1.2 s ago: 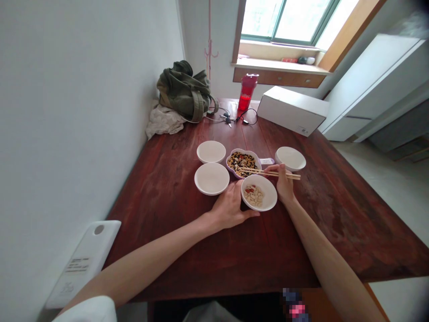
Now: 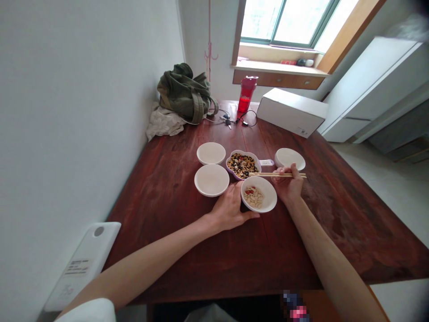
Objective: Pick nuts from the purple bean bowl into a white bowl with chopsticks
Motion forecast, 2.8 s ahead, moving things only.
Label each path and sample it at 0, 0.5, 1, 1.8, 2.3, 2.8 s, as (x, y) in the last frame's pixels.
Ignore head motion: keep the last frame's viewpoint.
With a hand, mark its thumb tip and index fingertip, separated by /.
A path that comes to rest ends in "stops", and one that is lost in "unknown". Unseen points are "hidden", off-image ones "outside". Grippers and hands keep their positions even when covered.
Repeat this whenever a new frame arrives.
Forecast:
right hand: (294, 162)/(283, 174) (302, 162)/(286, 173) (281, 164)/(268, 169) (276, 165)/(264, 170) (288, 162)/(276, 169) (298, 165)/(292, 179)

